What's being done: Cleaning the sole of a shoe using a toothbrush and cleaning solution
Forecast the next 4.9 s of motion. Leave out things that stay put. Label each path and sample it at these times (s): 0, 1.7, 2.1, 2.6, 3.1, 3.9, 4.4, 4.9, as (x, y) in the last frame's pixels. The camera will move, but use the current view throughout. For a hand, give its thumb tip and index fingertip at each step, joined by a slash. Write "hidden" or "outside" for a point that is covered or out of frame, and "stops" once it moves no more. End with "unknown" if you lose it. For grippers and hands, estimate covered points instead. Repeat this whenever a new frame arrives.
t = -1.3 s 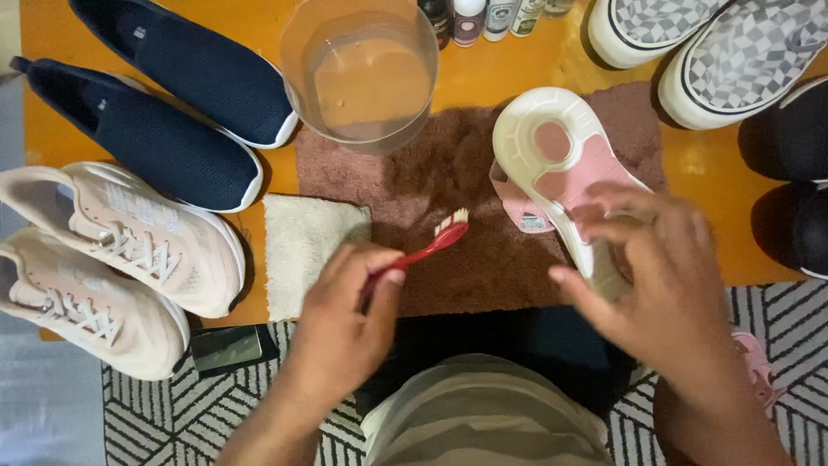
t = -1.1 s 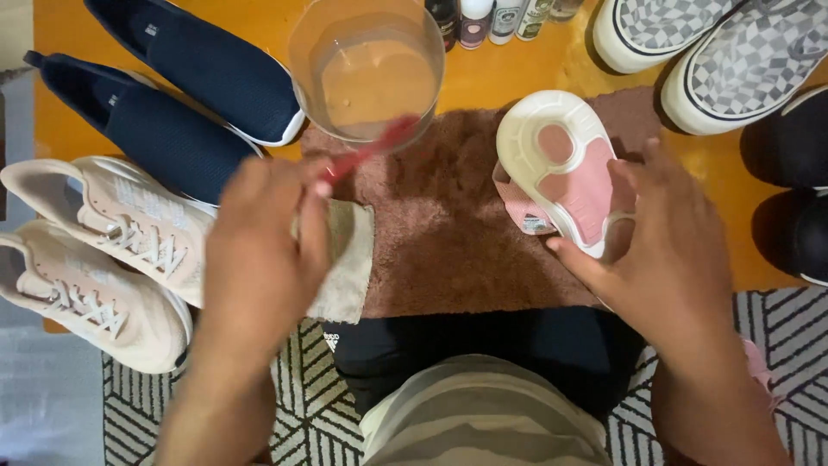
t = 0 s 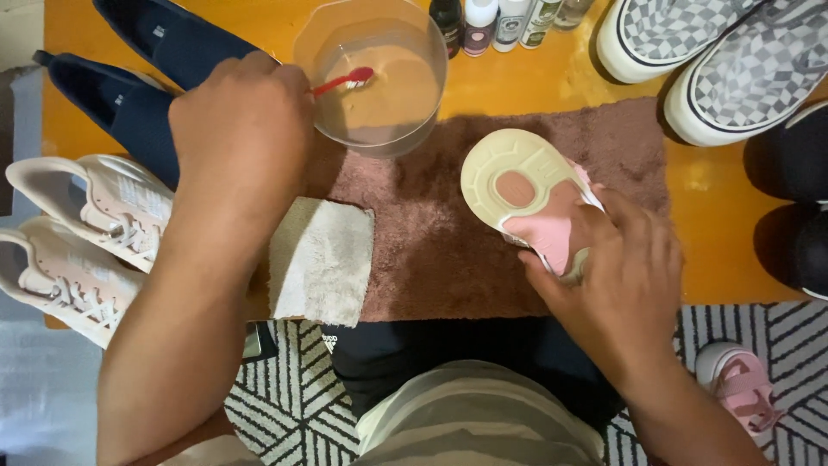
red toothbrush: (323, 87) (579, 156) (577, 128) (375, 250) (380, 238) (404, 225) (407, 222) (410, 219)
small pink shoe with white sole: (543, 214) hidden (764, 228) (484, 244) (467, 236) stops
left hand: (276, 116)/(277, 113) (566, 193)/(572, 178) (577, 162)/(580, 154) (368, 278)/(358, 253) (365, 268)/(363, 250) (382, 267)/(382, 244) (384, 261)/(385, 242) (390, 257)/(392, 241)

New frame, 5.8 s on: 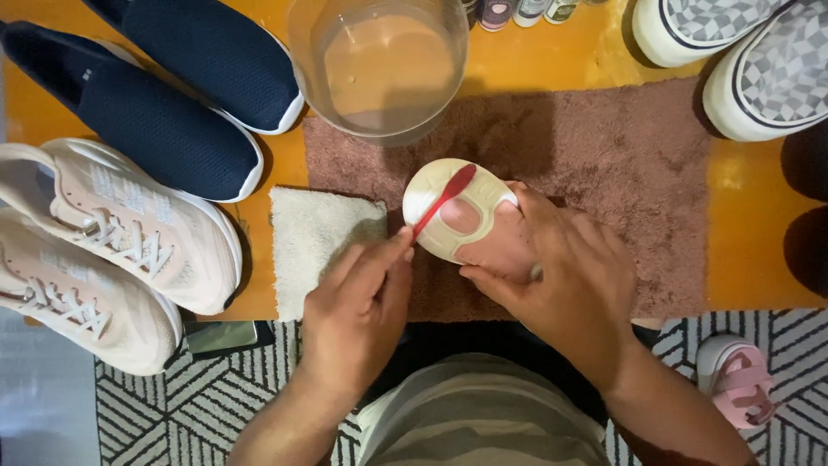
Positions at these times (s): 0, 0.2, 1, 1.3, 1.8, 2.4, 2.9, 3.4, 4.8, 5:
red toothbrush: (427, 216) (408, 202) (405, 204) (420, 210) (422, 208) (448, 226) (451, 226) (451, 226) (455, 228) (464, 236)
left hand: (399, 258)/(402, 235) (391, 250)/(392, 225) (386, 248)/(388, 221) (396, 258)/(393, 230) (400, 255)/(399, 227) (416, 261)/(419, 247) (425, 259)/(424, 241) (423, 263)/(426, 242) (423, 260)/(430, 243) (428, 267)/(435, 247)

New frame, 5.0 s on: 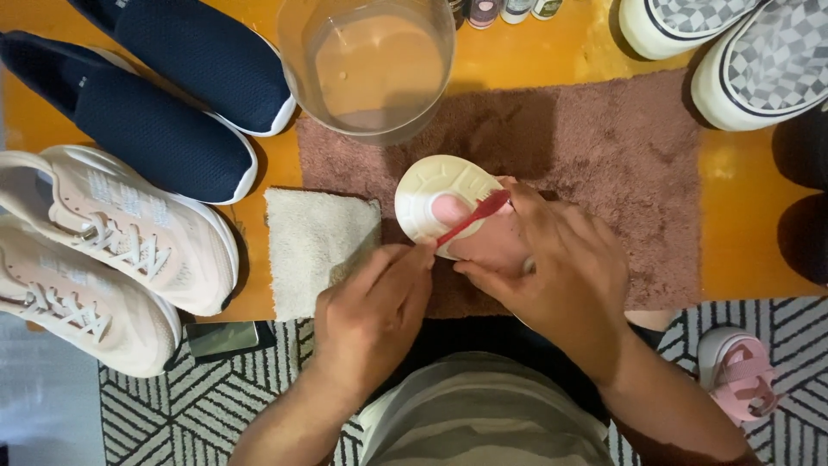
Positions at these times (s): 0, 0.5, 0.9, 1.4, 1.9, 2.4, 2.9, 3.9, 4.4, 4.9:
red toothbrush: (454, 230) (455, 229) (443, 223) (437, 218) (431, 210) (405, 204) (393, 208) (385, 208) (390, 216) (402, 221)
left hand: (420, 262)/(425, 242) (420, 258)/(425, 242) (417, 263)/(419, 240) (410, 255)/(412, 235) (408, 255)/(406, 231) (389, 253)/(386, 226) (379, 256)/(374, 232) (365, 250)/(365, 228) (373, 257)/(367, 233) (375, 259)/(369, 237)

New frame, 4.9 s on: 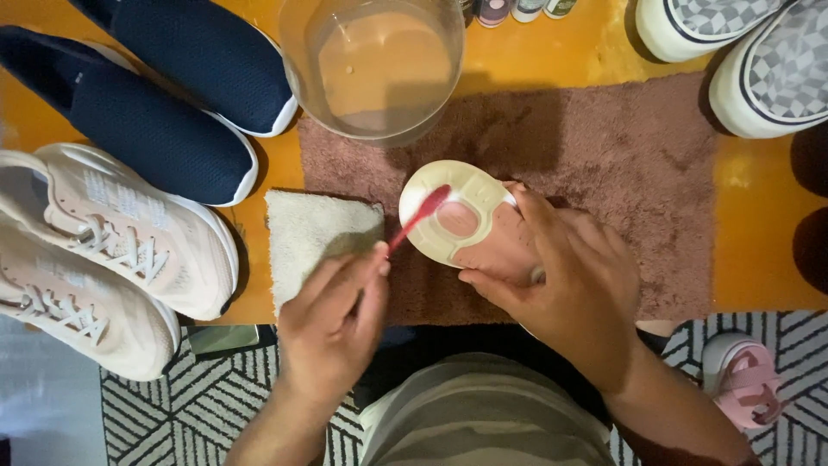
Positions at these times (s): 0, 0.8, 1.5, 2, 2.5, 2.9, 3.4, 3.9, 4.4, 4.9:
red toothbrush: (406, 229) (388, 228) (396, 229) (389, 231) stops

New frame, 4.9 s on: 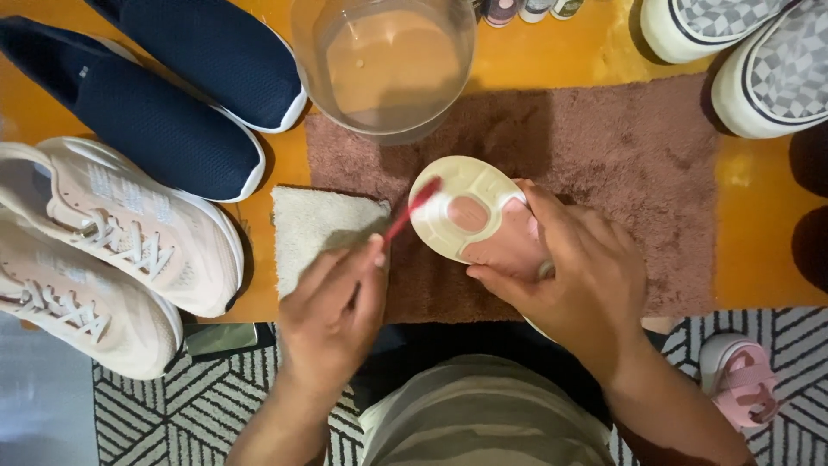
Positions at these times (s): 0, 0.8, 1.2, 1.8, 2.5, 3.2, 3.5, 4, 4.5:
red toothbrush: (399, 224) (407, 217) (388, 213) (408, 218) (418, 212) (418, 209) (426, 214) (440, 216) (446, 217)
left hand: (380, 261)/(377, 241) (383, 258)/(381, 232) (376, 253)/(374, 228) (383, 255)/(383, 234) (391, 255)/(385, 231) (392, 249)/(392, 225) (399, 254)/(401, 231) (413, 252)/(418, 234) (423, 257)/(426, 236)

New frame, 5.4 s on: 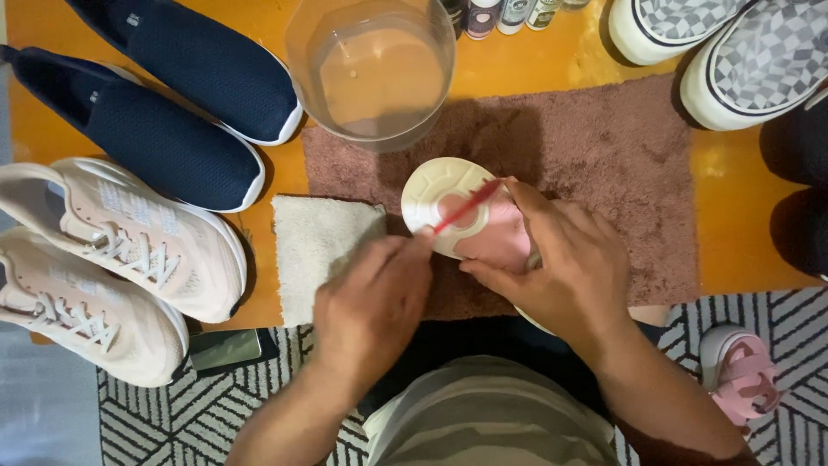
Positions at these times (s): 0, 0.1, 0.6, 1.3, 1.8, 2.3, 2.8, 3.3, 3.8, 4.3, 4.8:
red toothbrush: (449, 220) (451, 222) (441, 232) (406, 235) (419, 241) (435, 245) (426, 242) (411, 237) (423, 244) (436, 249) (411, 240)
left hand: (420, 256)/(421, 233) (420, 255)/(425, 237) (410, 262)/(411, 241) (390, 274)/(389, 256) (400, 279)/(399, 259) (402, 273)/(407, 257) (399, 273)/(400, 255) (391, 270)/(392, 257) (397, 277)/(399, 265) (401, 278)/(404, 267) (390, 273)/(391, 257)

